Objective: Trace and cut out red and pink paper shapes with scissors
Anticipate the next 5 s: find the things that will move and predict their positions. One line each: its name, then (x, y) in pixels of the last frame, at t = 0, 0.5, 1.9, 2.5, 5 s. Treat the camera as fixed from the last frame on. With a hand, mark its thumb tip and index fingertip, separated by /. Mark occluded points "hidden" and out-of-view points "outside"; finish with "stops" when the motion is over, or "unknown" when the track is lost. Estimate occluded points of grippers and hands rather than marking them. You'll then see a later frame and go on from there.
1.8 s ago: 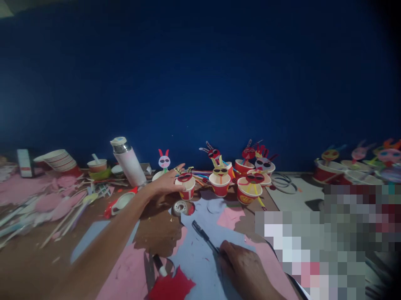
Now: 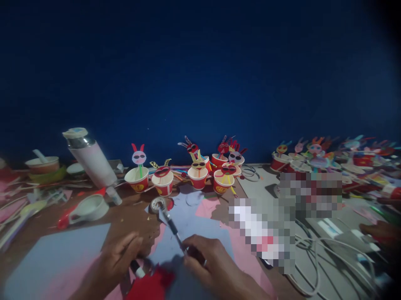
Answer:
black pen: (174, 229) (178, 233) (180, 236) stops
left hand: (140, 236)/(136, 252) (152, 245)/(146, 260) (152, 246)/(146, 263) (153, 246)/(149, 262) unknown
right hand: (189, 258)/(182, 251) (200, 244)/(194, 241) (166, 277)/(163, 270) (166, 283)/(171, 274) (171, 268)/(163, 272)

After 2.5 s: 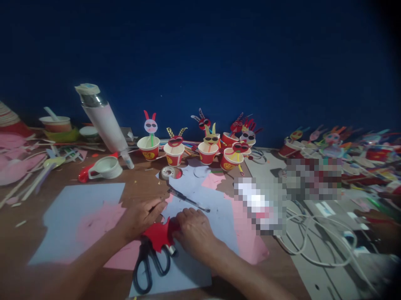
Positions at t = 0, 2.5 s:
jagged red paper piece: (159, 234) (166, 229)
right hand: (175, 231)/(178, 226) (181, 221)/(174, 223)

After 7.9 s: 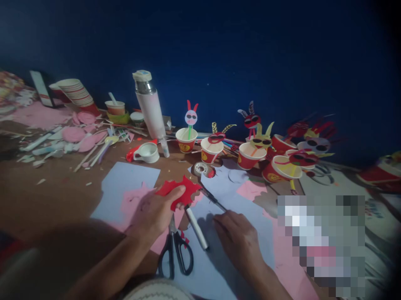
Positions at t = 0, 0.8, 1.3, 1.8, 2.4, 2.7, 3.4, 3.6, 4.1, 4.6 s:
jagged red paper piece: (180, 192) (185, 196) (189, 199) (164, 204) (158, 210) (140, 214) (144, 225) (152, 229) (126, 214) (167, 231)
black-handled scissors: (174, 243) (177, 248) (228, 222) (222, 225) (225, 223) (219, 222) (222, 234) (222, 239) (209, 235) (233, 237)
white marker with black cap: (196, 227) (196, 227) (196, 227) (196, 227) (196, 227) (196, 227) (196, 227) (196, 227) (196, 227) (205, 220)
right hand: (217, 222)/(213, 225) (192, 270)/(186, 256) (248, 252)/(222, 213) (233, 242)/(226, 219) (239, 233)/(230, 218) (238, 234)/(227, 221) (236, 243)/(228, 228) (236, 243)/(228, 229) (217, 238)/(216, 231) (222, 231)/(218, 229)

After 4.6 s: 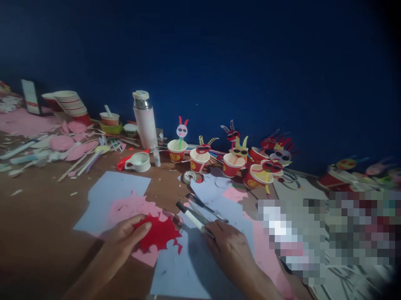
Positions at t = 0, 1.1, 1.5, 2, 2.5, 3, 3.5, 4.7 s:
jagged red paper piece: (158, 232) (189, 246) (152, 209) (160, 203) stops
black-handled scissors: (202, 218) (202, 218) (202, 218) (202, 218) (202, 218) (202, 218) (223, 242) (191, 270)
white marker with black cap: (194, 219) (219, 198) (234, 194) (244, 214) (214, 217) (213, 217) (212, 226) (191, 248)
left hand: (153, 222)/(154, 227) (184, 233)/(189, 228) (152, 198)/(152, 194) (153, 195)/(154, 181) (181, 246)/(187, 247) (184, 246)/(188, 251) (185, 248)/(188, 254) (183, 244)/(190, 236)
right hand: (209, 233)/(206, 231) (232, 212)/(230, 213) (242, 209)/(237, 213) (234, 227)/(231, 229) (229, 221)/(222, 218) (228, 222)/(221, 216) (217, 231)/(220, 227) (189, 259)/(183, 251)

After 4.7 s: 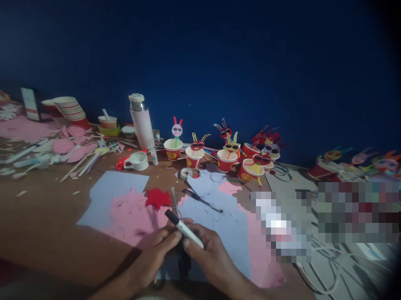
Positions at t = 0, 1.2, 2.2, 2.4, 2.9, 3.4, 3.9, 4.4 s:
black-handled scissors: (179, 233) (138, 194) (142, 191) (142, 191) (139, 200) (142, 198) (142, 198) (157, 205)
white marker with black cap: (184, 229) (201, 239) (195, 229) (190, 238) (194, 254) (199, 251) (207, 235) (206, 236)
light blue paper sheet with cut edge: (204, 246) (204, 246) (185, 240) (173, 253) (180, 270) (189, 253) (198, 242) (192, 242)
left hand: (179, 231)/(186, 225) (134, 200)/(136, 202) (137, 199)/(140, 201) (136, 198)/(138, 200) (138, 202)/(141, 200) (141, 202)/(143, 200) (142, 201)/(144, 201) (162, 206)/(162, 202)
right hand: (184, 241)/(178, 236) (213, 245)/(207, 235) (206, 238)/(209, 247) (202, 248)/(206, 257) (216, 259)/(215, 266) (219, 259)/(212, 262) (224, 244)/(220, 248) (224, 247)/(219, 252)

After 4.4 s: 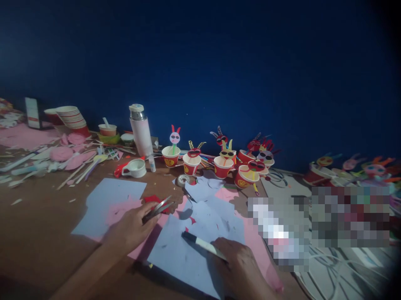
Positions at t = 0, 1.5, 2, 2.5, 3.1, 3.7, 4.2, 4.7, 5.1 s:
black-handled scissors: (154, 212) hidden (108, 204) (121, 212) (135, 220) (85, 209) (171, 218) (176, 234) (174, 248)
white marker with black cap: (203, 244) (214, 237) (207, 245) (207, 244) (215, 230) (225, 226) (252, 224) (215, 204) (201, 205)
light blue paper sheet with cut edge: (188, 250) hidden (139, 214) (145, 226) (153, 243) (111, 233) (201, 257) (198, 252) (203, 242)
right hand: (221, 256)/(216, 261) (222, 243)/(220, 237) (216, 252)/(216, 233) (215, 249)/(212, 240) (223, 237)/(220, 240) (224, 233)/(221, 231) (243, 229)/(237, 228) (221, 209)/(222, 216) (211, 212)/(210, 210)

